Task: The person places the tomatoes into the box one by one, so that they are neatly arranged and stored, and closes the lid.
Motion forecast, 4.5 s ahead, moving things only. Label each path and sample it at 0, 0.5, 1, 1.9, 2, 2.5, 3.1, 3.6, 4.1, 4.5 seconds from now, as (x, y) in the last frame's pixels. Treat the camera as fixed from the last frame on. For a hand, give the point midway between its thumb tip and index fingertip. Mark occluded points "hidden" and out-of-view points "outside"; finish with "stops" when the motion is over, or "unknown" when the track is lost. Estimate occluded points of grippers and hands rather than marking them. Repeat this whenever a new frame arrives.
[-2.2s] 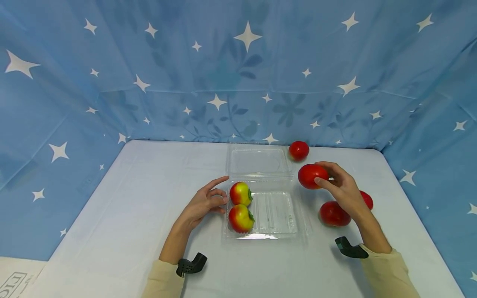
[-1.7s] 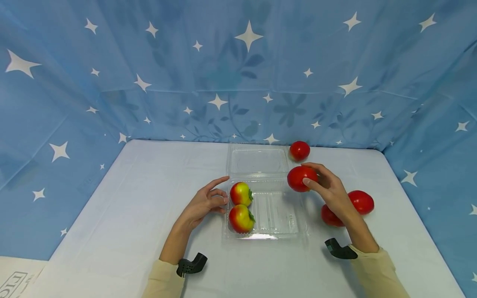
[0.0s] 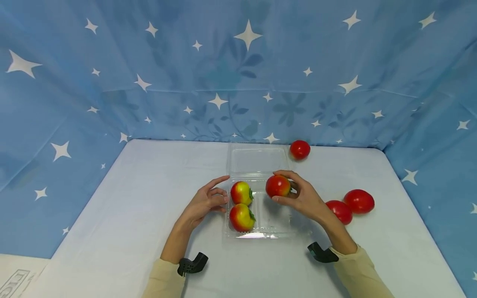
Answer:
red and yellow tomato: (278, 187) (274, 188) (265, 191) (262, 192) stops
right hand: (278, 187) (276, 186) (269, 192) (266, 193) (266, 193) (268, 194) (270, 191) (282, 175) (292, 165) (298, 162)

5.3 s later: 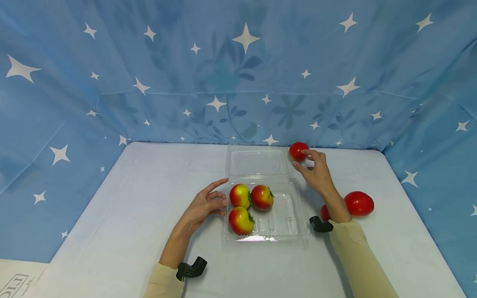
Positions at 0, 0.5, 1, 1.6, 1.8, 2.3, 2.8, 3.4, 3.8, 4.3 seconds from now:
right hand: (302, 158) (303, 154) (303, 153) (304, 152) (304, 152) (309, 151) (309, 150) (308, 149) (308, 148) (304, 153)

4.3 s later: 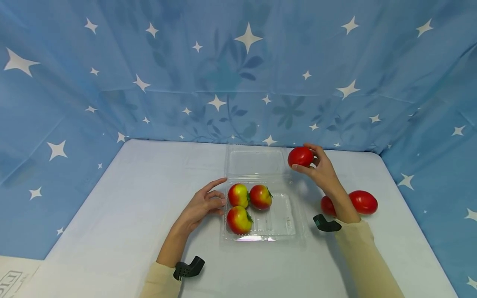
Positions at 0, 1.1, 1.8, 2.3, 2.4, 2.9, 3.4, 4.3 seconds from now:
red and yellow tomato: (300, 158) (295, 163) (290, 169) (288, 173) (288, 174) (283, 178) (280, 184) (278, 194)
right hand: (304, 154) (295, 161) (291, 166) (292, 169) (292, 171) (286, 177) (284, 184) (285, 192)

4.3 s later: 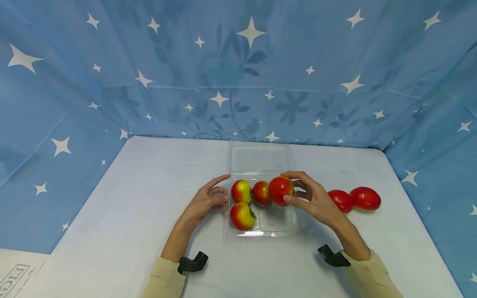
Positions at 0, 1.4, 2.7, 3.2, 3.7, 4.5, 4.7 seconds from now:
red and yellow tomato: (281, 190) (268, 210) (265, 215) stops
right hand: (288, 188) (274, 208) (269, 217) (270, 215) (281, 206) (308, 194) (316, 190)

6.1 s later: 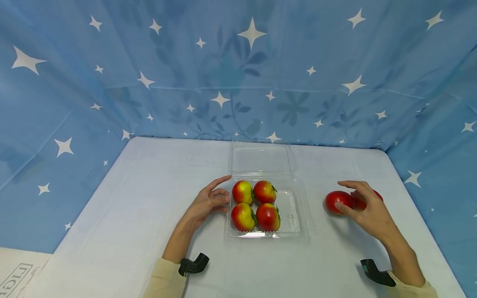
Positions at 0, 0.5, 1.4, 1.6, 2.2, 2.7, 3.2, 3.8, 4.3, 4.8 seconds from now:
red and yellow tomato: (338, 203) (338, 203) (333, 199) (331, 196) (328, 192) (324, 191) (322, 190) (315, 186) (310, 185) (307, 183)
right hand: (343, 196) (343, 198) (336, 198) (335, 195) (332, 192) (330, 191) (326, 188) (318, 184) (311, 183) (308, 183)

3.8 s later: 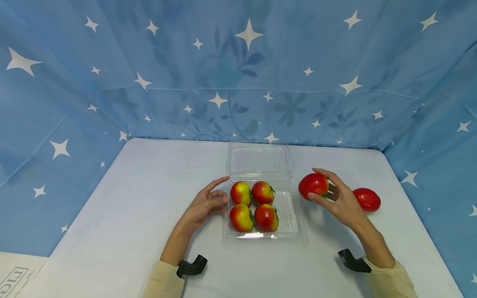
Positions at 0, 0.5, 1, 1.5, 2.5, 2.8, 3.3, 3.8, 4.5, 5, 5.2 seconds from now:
red and yellow tomato: (313, 186) (308, 185) (304, 184) (301, 184) (290, 188) (288, 189) (287, 191) stops
right hand: (315, 184) (308, 184) (306, 183) (303, 183) (294, 188) (292, 190) (289, 193) (289, 194) (301, 188) (312, 184) (316, 184)

